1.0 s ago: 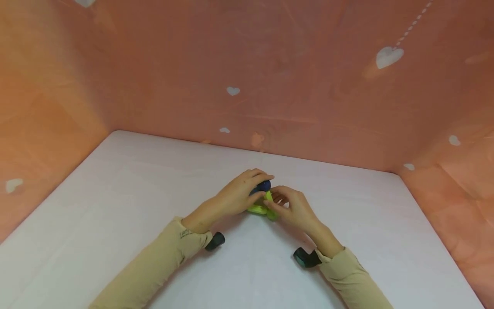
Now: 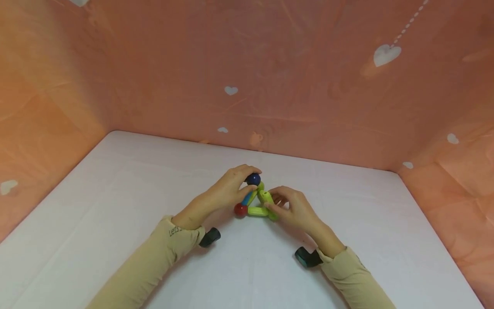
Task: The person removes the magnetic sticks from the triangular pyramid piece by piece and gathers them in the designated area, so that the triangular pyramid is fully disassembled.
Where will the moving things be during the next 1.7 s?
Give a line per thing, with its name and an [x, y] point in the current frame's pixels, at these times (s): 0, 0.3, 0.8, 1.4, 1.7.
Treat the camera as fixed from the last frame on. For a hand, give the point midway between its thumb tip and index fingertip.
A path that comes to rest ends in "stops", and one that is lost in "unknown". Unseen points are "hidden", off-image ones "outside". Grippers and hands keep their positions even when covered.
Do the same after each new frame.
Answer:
dark blue magnetic ball: [254, 179] [247, 177] [232, 177] [222, 179] [219, 181]
blue magnetic stick: [247, 198] [244, 196] [237, 195] [231, 195] [229, 195]
green magnetic ball: [259, 186] [258, 185] [252, 184] [247, 182] [246, 181]
green magnetic ball: [273, 215] [273, 215] [273, 207] [270, 202] [270, 202]
lime green magnetic stick: [266, 199] [267, 198] [275, 196] [278, 194] [279, 194]
left hand: [256, 181] [248, 177] [233, 177] [223, 179] [219, 180]
right hand: [263, 201] [263, 201] [270, 198] [273, 196] [274, 195]

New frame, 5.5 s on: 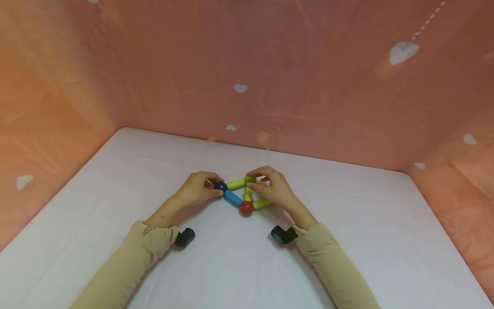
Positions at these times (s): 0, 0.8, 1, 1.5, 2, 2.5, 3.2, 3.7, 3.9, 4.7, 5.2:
dark blue magnetic ball: [221, 187] [219, 183] [219, 184] [218, 183] [219, 187] [213, 189] [215, 189] [218, 188] [219, 188] [215, 185] [221, 170]
left hand: [219, 187] [219, 187] [219, 187] [218, 188] [218, 189] [217, 190] [217, 190] [217, 189] [217, 189] [213, 184] [214, 169]
right hand: [245, 181] [230, 184] [229, 185] [228, 185] [231, 183] [233, 181] [235, 185] [228, 197] [228, 197] [230, 202] [236, 197]

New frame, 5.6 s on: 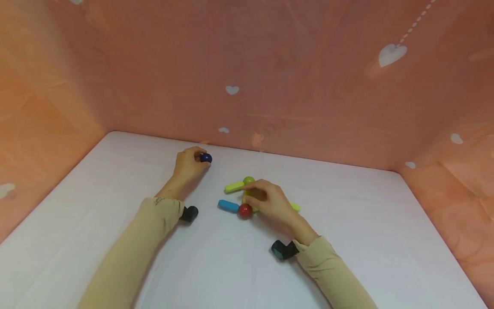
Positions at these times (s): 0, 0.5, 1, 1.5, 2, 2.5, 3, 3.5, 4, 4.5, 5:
dark blue magnetic ball: [206, 159] [199, 151] stops
left hand: [203, 158] [204, 155] [206, 157] [208, 165] [201, 164] [198, 163] [198, 166] [212, 177] [225, 183] stops
right hand: [241, 195] [251, 192] [255, 189] [254, 187] [253, 187] [253, 187] [252, 186] [248, 182] [246, 179] [243, 180] [242, 180]

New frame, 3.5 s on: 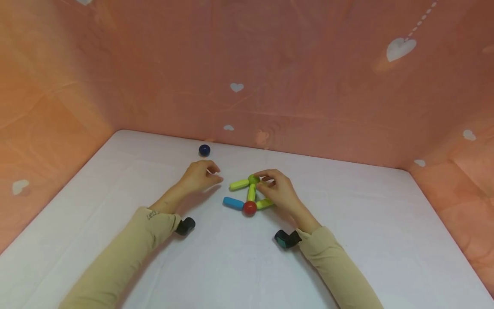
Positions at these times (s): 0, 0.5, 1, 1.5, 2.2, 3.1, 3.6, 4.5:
lime green magnetic stick: [239, 185] [240, 184] [240, 184] [239, 181] [239, 181] [217, 177] [197, 173] [188, 173]
left hand: [217, 176] [230, 182] [234, 185] [233, 182] [233, 183] [211, 178] [193, 173] [184, 173]

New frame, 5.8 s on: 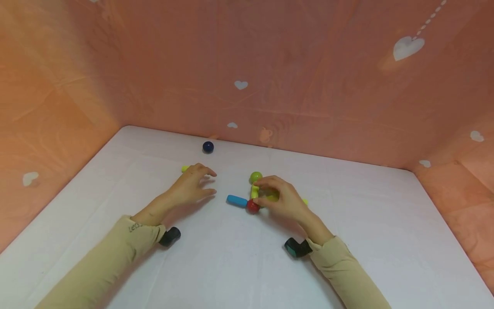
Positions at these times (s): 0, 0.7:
left hand: [212, 184] [229, 196]

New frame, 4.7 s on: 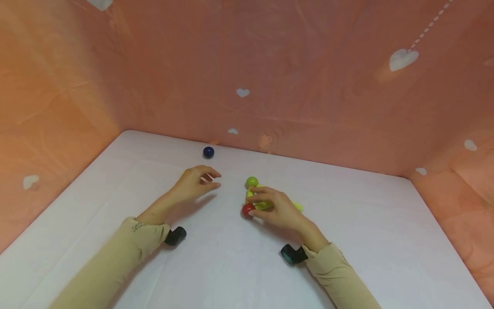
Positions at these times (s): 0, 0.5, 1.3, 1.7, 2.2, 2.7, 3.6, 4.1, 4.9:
left hand: [215, 181] [234, 180] [252, 180] [252, 181] [249, 186] [250, 187] [246, 185] stops
right hand: [245, 208] [257, 193] [258, 190] [260, 191] [260, 192] [260, 193] [264, 195] [256, 193] [246, 202]

